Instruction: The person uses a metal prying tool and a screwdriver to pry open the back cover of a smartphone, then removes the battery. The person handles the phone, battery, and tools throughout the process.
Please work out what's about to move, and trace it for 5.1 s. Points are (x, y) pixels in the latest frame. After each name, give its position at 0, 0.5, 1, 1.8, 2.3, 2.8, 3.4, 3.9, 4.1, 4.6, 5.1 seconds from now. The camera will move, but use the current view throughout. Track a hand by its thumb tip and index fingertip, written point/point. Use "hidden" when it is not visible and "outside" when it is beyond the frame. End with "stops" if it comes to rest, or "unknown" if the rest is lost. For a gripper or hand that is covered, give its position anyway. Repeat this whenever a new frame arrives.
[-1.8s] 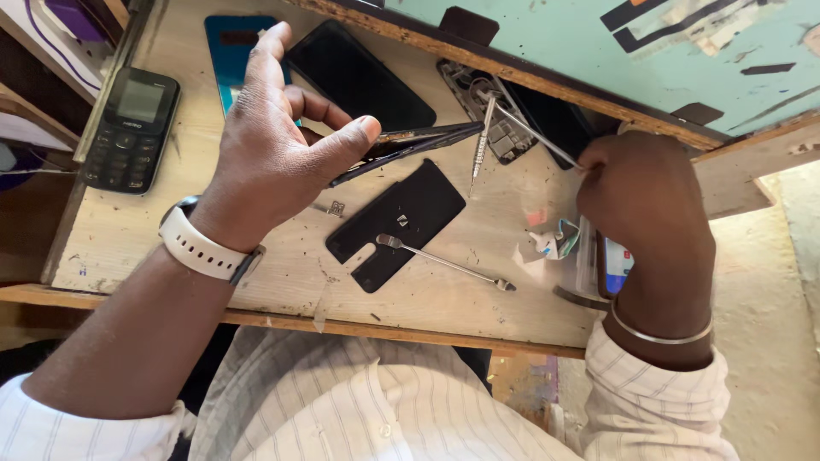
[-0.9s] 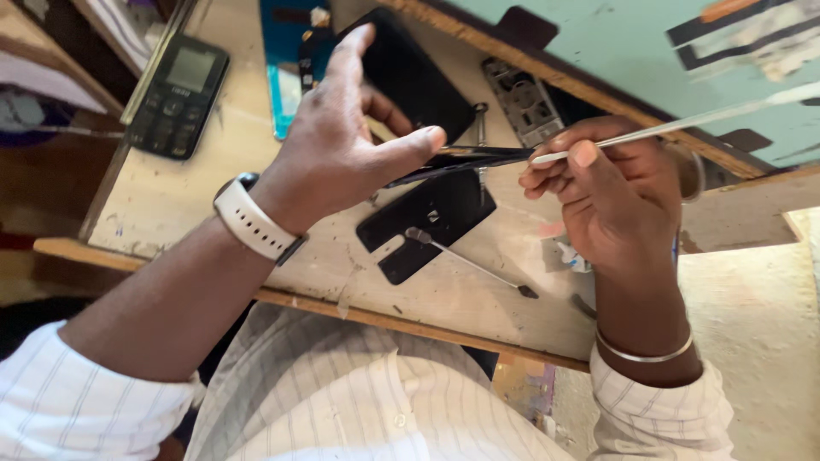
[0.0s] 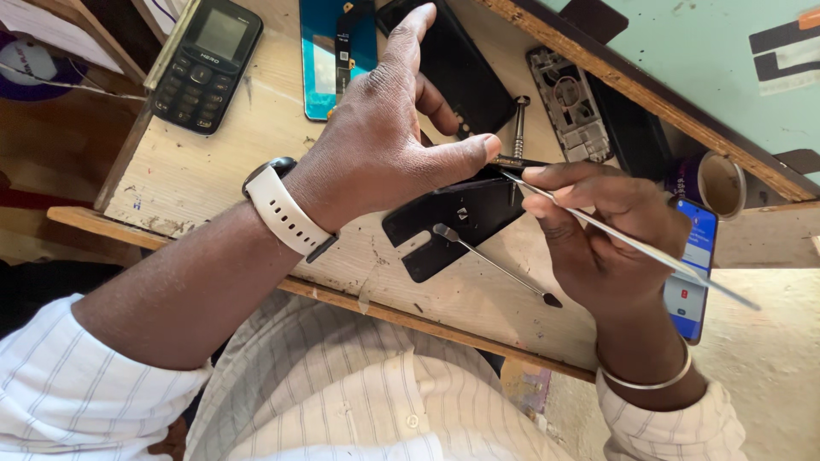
dark opened smartphone: (502, 168) (503, 167) (503, 173) (507, 174) (500, 184) (493, 189) (491, 190) (496, 188) stops
long flat metal prying tool: (628, 239) (604, 254) (626, 232) (630, 208) (645, 226) (641, 224) (635, 234) (634, 229) (636, 226) (646, 209) (636, 225)
left hand: (485, 152)/outside (481, 153)/(417, 3) (487, 165)/(429, 11) (490, 165)/(425, 5) (493, 168)/(447, 19) (496, 165)/(473, 169) (495, 166)/(470, 171) (498, 164)/(472, 172) (497, 164)/(468, 173) (498, 159)/(465, 172) (500, 163)/(472, 176)
right hand: (532, 197)/(570, 190) (516, 201)/(542, 194) (528, 193)/(548, 188) (542, 186)/(578, 177) (528, 194)/(552, 188) (525, 196)/(541, 181) (517, 202)/(533, 189) (521, 197)/(535, 177) (518, 190)/(534, 169) (523, 185)/(537, 165) (519, 197)/(532, 173)

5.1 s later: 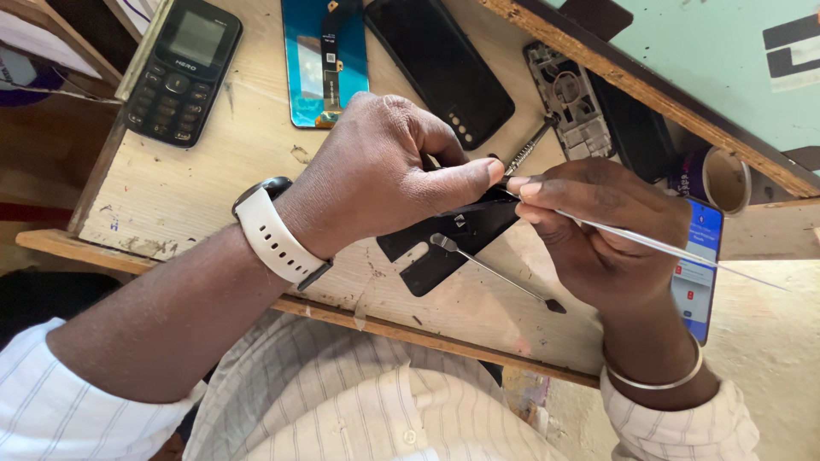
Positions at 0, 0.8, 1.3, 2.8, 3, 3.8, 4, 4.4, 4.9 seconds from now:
dark opened smartphone: (495, 196) (508, 195) (506, 197) (512, 176) (517, 160) (490, 160) (513, 157) (529, 191) (511, 190)
long flat metal prying tool: (641, 239) (735, 211) (552, 239) (550, 229) (577, 223) (530, 273) (577, 270) (570, 261) (541, 268)
left hand: (496, 172)/(466, 184) (496, 179)/(466, 180) (497, 177)/(467, 176) (503, 191)/(501, 146) (499, 171)/(493, 136) (451, 78)/(461, 94) (495, 163)/(483, 64) (496, 189)/(498, 160) (495, 191)/(504, 167)
right hand: (516, 207)/(530, 183) (652, 170)/(636, 164) (504, 219)/(547, 191) (535, 179)/(553, 167) (548, 168)/(572, 155) (518, 203)/(534, 184) (548, 199)/(568, 181) (537, 207)/(562, 188) (520, 208)/(542, 199)

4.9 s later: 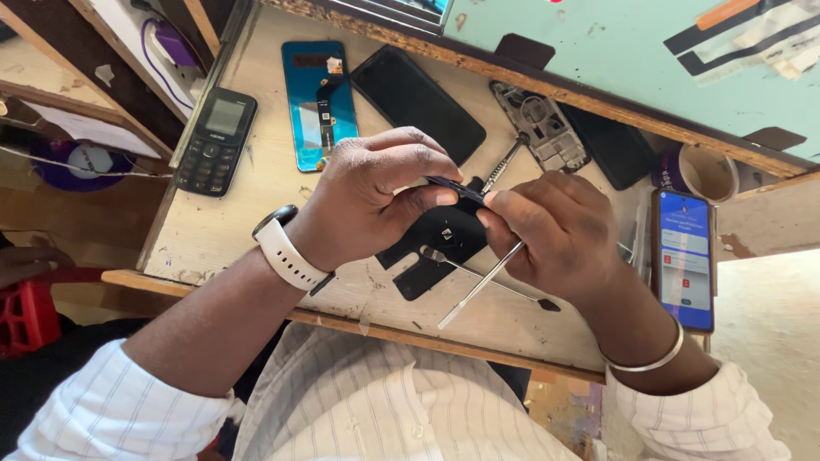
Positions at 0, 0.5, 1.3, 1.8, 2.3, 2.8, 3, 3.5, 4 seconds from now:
dark opened smartphone: (468, 195) (456, 190) (467, 199) (474, 204) (475, 206) (473, 210) (469, 222) (487, 218) (498, 222)
long flat metal prying tool: (506, 259) (497, 258) (503, 265) (525, 260) (505, 261) (497, 264) (489, 276) (495, 273) (652, 215)
left hand: (454, 197)/(454, 175) (453, 196)/(451, 177) (455, 203)/(452, 183) (464, 211)/(459, 188) (464, 217)/(462, 192) (460, 214)/(458, 198) (457, 215)/(457, 207) (448, 222)/(446, 212) (454, 221)/(454, 207)
right hand: (483, 210)/(496, 199) (479, 209)/(484, 199) (487, 212)/(497, 205) (502, 210)/(499, 202) (504, 209)/(509, 204) (504, 231)/(504, 210) (498, 247)/(497, 226) (501, 232)/(500, 216) (604, 182)/(605, 173)

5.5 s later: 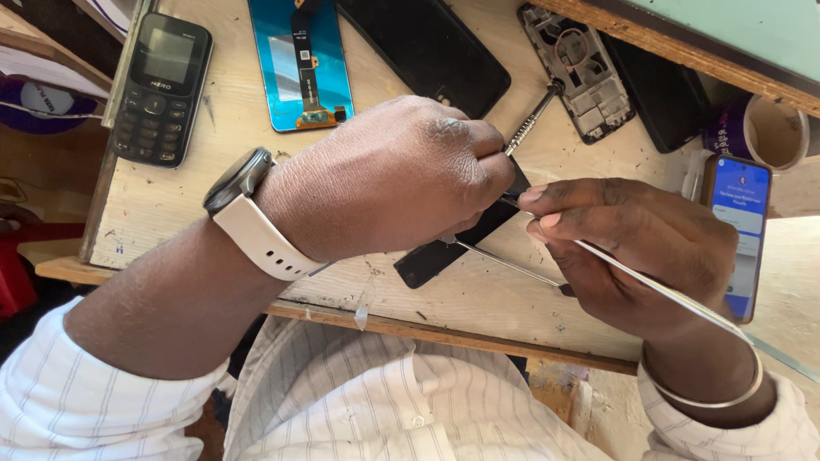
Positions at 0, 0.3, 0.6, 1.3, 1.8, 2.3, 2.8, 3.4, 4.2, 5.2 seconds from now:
long flat metal prying tool: (656, 286) (660, 280) (658, 284) (656, 298) (654, 302) (653, 303) (648, 301) (647, 302) (650, 295) (644, 290)

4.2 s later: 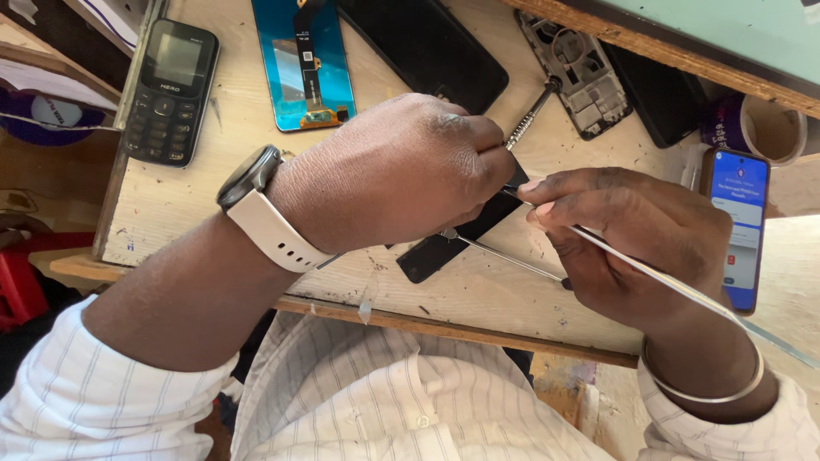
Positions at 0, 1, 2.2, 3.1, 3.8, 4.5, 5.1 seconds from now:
long flat metal prying tool: (660, 278) (654, 273) (659, 258) (663, 265) (645, 239) (670, 193) (660, 232)
left hand: (479, 196)/(485, 175) (477, 197)/(478, 174) (473, 197)/(475, 171) (469, 203)/(471, 174) (472, 198)/(474, 171) (460, 197)/(456, 173) (466, 194)/(472, 168)
right hand: (543, 203)/(546, 211) (534, 206)/(552, 211) (542, 200)/(549, 204) (537, 203)/(549, 206) (541, 202)/(570, 187) (544, 195)/(583, 167) (540, 208)/(576, 188)

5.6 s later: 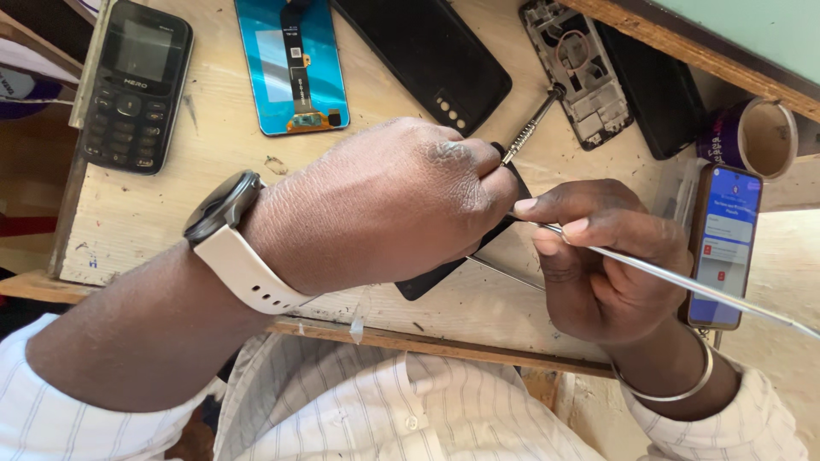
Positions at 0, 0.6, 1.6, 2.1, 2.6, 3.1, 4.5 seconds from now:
long flat metal prying tool: (666, 274) (659, 292) (656, 298) stops
right hand: (538, 233)/(577, 216) (532, 231)/(571, 225) (527, 233)/(562, 229) stops

